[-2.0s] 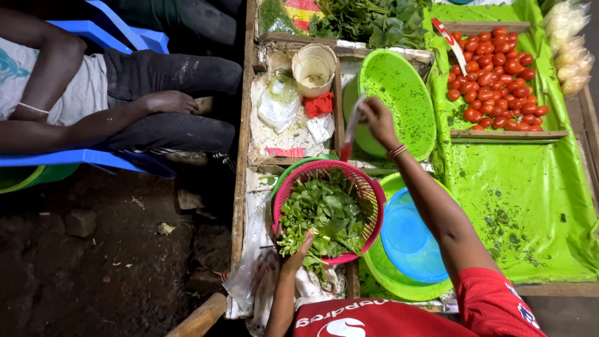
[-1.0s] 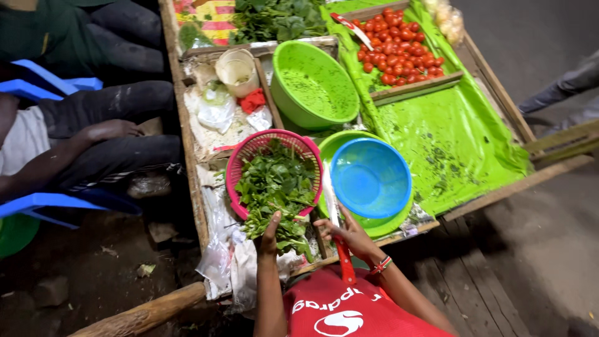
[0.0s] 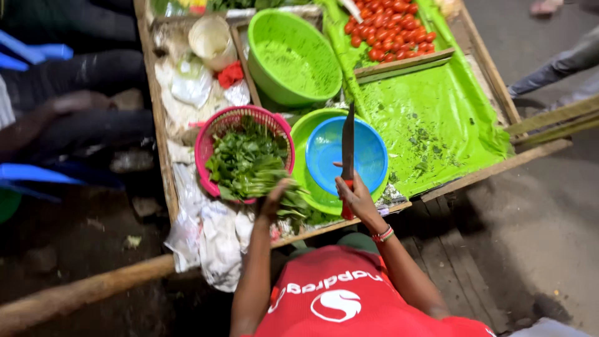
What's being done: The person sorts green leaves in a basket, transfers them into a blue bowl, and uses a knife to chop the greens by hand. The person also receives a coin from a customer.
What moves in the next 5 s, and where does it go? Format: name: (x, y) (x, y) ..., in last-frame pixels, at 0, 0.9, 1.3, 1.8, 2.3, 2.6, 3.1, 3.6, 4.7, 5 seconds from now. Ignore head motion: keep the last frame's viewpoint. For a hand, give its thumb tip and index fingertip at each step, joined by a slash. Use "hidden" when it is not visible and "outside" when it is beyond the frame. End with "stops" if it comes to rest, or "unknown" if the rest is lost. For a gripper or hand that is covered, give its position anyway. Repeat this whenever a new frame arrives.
red-handled kitchen knife: (348, 164) (337, 195) (338, 195) (346, 202) (357, 187) (358, 193) (353, 196) (346, 199) (359, 189) (359, 192)
bunch of leafy greens: (273, 187) (325, 214) (331, 217) (337, 220) (338, 219) (342, 219) (340, 213) (339, 212) (340, 216) (341, 217)
left hand: (285, 186)/(285, 177) (331, 198)/(332, 195) (338, 204)/(335, 195) (345, 208)/(346, 199) (344, 211)/(341, 204) (347, 210)/(345, 203) (350, 205)/(348, 196) (348, 204)/(345, 197) (348, 205)/(339, 193) (351, 206)/(344, 196)
right hand: (336, 180)/(334, 165) (354, 190)/(341, 175) (351, 193)/(339, 180) (360, 199)/(348, 187) (365, 192)/(355, 182) (366, 196)/(358, 185) (364, 197)/(354, 187) (359, 193)/(350, 185) (367, 193)/(359, 185) (368, 194)/(360, 188)

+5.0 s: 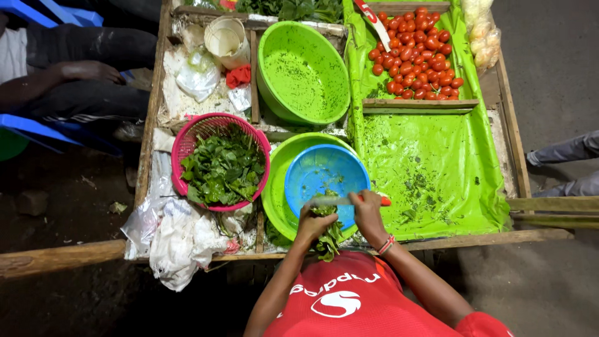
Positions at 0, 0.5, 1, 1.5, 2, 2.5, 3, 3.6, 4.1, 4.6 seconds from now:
red-handled kitchen knife: (346, 201) (344, 199) (338, 208) (344, 202) (349, 201) (337, 210) (345, 200) (346, 189) (364, 173) (351, 190)
bunch of leafy greens: (326, 225) (326, 222) (329, 217) (327, 220) (328, 224) (327, 220) (329, 224) (336, 221) (330, 208) (330, 209)
left hand: (336, 215)/(332, 204) (337, 214)/(331, 202) (337, 214)/(336, 201) (336, 215)/(336, 203) (337, 217)/(330, 205) (339, 217)/(325, 203) (340, 217)/(338, 203) (348, 224)/(341, 197) (340, 212)/(338, 180) (340, 206)/(330, 185)
right hand: (355, 205)/(348, 197) (355, 202)/(347, 193) (352, 207)/(344, 198) (357, 204)/(349, 195) (355, 204)/(348, 197) (350, 209)/(343, 202) (353, 203)/(344, 192) (339, 198)/(340, 193) (344, 194)/(352, 182) (366, 195)/(359, 179)

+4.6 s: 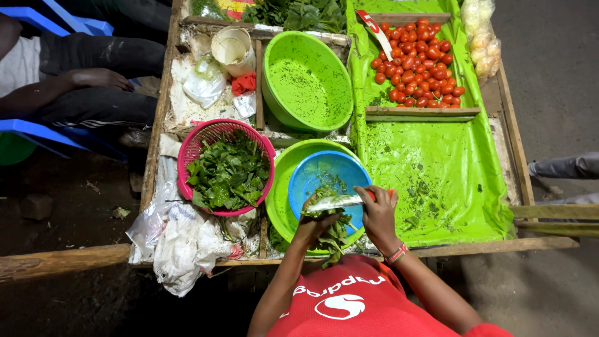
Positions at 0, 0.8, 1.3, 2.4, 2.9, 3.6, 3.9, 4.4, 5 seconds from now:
red-handled kitchen knife: (349, 199) (335, 222) (337, 207) (341, 202) (341, 200) (337, 181) (333, 186) (371, 155) (371, 155)
bunch of leafy greens: (328, 219) (324, 226) (320, 230) (325, 228) (327, 226) (320, 214) (298, 204) (298, 189) (339, 209)
left hand: (338, 216)/(328, 195) (333, 218)/(332, 206) (331, 221)/(332, 209) (337, 218)/(333, 208) (340, 216)/(338, 205) (337, 214)/(336, 191) (308, 195)/(305, 188) (309, 185)/(302, 172) (351, 207)/(351, 191)
right hand: (364, 204)/(357, 189) (352, 219)/(342, 205) (351, 209)/(344, 200) (353, 207)/(345, 197) (351, 204)/(345, 195) (331, 201)/(334, 182) (324, 192)/(337, 189) (359, 195)/(362, 190) (589, 314)/(564, 279)

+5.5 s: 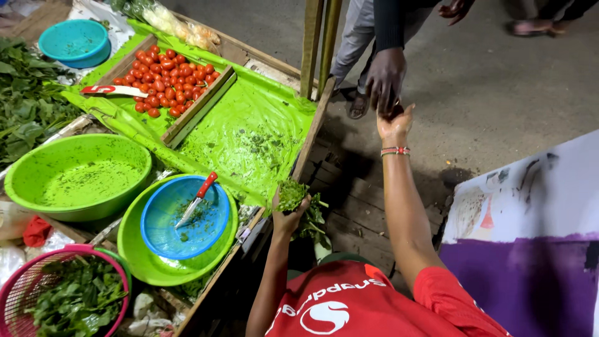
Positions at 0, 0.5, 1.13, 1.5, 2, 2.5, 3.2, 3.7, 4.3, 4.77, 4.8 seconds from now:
bunch of leafy greens: (299, 205) (305, 207) (312, 234) (330, 257) (400, 325) outside outside outside outside outside outside
small metal coins: (393, 109) (385, 133) (370, 209) (391, 257) outside outside outside outside outside outside outside
left hand: (308, 198)/(299, 190) (314, 198)/(305, 191) (323, 228)/(318, 222) (343, 254)/(336, 243) (419, 329)/(415, 314) outside outside outside outside outside outside
right hand: (415, 102)/(393, 88) (409, 122)/(383, 114) (389, 201)/(367, 193) (407, 249)/(390, 238) outside outside outside outside outside outside outside

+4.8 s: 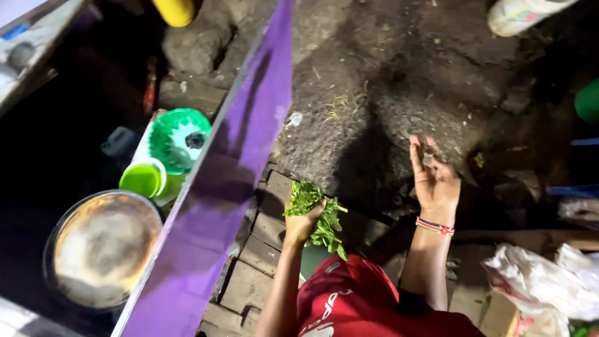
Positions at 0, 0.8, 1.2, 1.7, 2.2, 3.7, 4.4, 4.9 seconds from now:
bunch of leafy greens: (314, 212) (240, 262) (228, 290) outside outside outside outside outside
small metal coins: (428, 158) hidden hidden (177, 283) hidden outside outside hidden
left hand: (323, 203)/(317, 197) (241, 251)/(224, 251) (226, 276)/(212, 284) (222, 326)/outside outside outside outside outside
right hand: (434, 159)/(430, 142) (211, 181)/(203, 180) (193, 193)/(187, 189) (162, 286)/(152, 293) outside outside outside outside

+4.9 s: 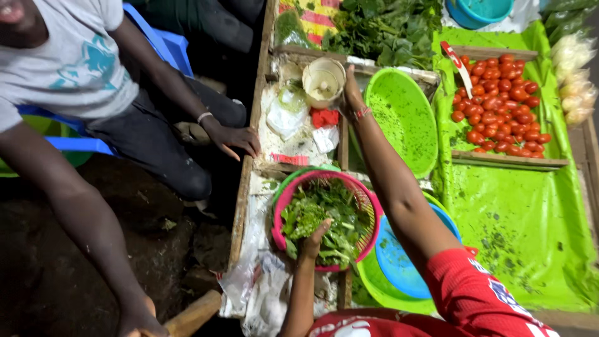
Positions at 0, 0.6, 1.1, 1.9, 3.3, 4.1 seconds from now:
red-handled kitchen knife: (468, 252) (468, 252) (468, 252) (468, 252) (464, 160) (545, 238)
bunch of leafy greens: (316, 229) (325, 231) (305, 244) (319, 255) (318, 178) (357, 246)
left hand: (327, 221)/(332, 214) (331, 222)/(335, 215) (315, 242)/(317, 231) (323, 244)/(320, 239) (336, 171)/(334, 163) (371, 253)/(376, 223)
right hand: (352, 66)/(329, 72) (364, 180)/(345, 184) (461, 247)/(411, 259) (392, 226)/(401, 211) (412, 229)/(415, 222) (375, 237)/(382, 224)

